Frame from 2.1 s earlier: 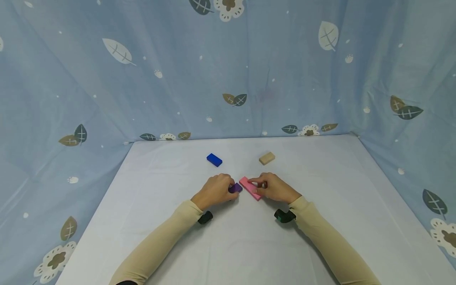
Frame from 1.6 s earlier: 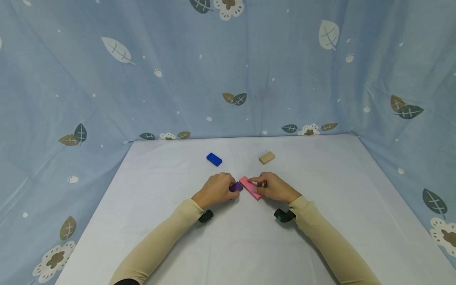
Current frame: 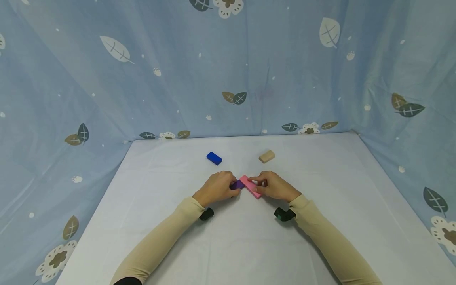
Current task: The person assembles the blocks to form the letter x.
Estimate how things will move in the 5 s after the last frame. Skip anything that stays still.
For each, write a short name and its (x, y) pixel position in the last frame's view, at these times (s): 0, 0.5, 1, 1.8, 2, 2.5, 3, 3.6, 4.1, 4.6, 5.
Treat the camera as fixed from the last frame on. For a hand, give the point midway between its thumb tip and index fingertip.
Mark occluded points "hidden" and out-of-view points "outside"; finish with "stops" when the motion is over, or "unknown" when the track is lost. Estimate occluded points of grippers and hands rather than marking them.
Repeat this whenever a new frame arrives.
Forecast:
left hand: (235, 191) (235, 191) (236, 192) (236, 190) (237, 189) (238, 174) (239, 166) (239, 170) (238, 172) (239, 178) (240, 183)

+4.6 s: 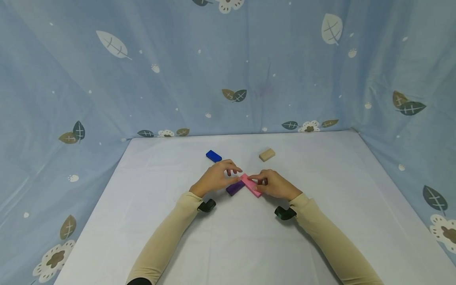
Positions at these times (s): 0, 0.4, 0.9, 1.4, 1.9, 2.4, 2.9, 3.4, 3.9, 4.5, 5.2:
right hand: (251, 184) (252, 185) (251, 185) (251, 184) (250, 184) (252, 175) (261, 162) (270, 152) (275, 148) (276, 150) (272, 152)

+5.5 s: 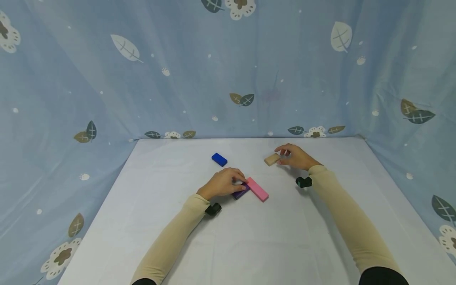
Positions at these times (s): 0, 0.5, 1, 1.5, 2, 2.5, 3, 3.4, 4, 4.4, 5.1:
tan wooden block: (272, 159) (272, 159) (272, 159) (273, 160) (273, 160) (271, 162) (269, 164) (267, 164) (263, 167) (262, 169) (260, 172)
right hand: (276, 157) (273, 159) (273, 160) (273, 161) (274, 162) (272, 163) (270, 164) (268, 165) (264, 168) (262, 171) (260, 173)

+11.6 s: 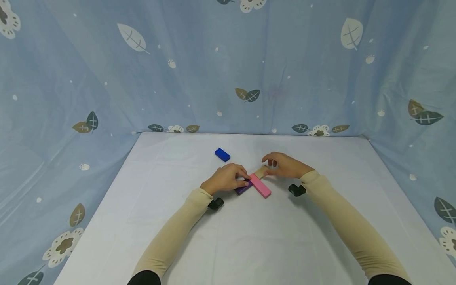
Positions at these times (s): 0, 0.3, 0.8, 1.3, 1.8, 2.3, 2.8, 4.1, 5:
right hand: (262, 169) (263, 167) (265, 167) (265, 169) (264, 174) (263, 178) (261, 181) stops

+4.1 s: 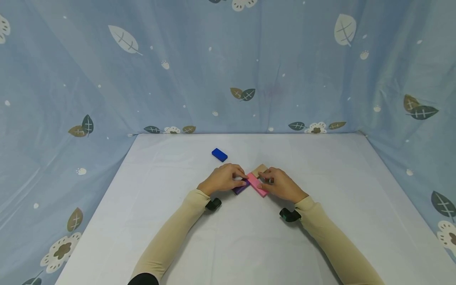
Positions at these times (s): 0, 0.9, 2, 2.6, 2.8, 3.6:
left hand: (245, 183) (246, 183) (237, 171) (225, 157) (223, 155) (217, 153)

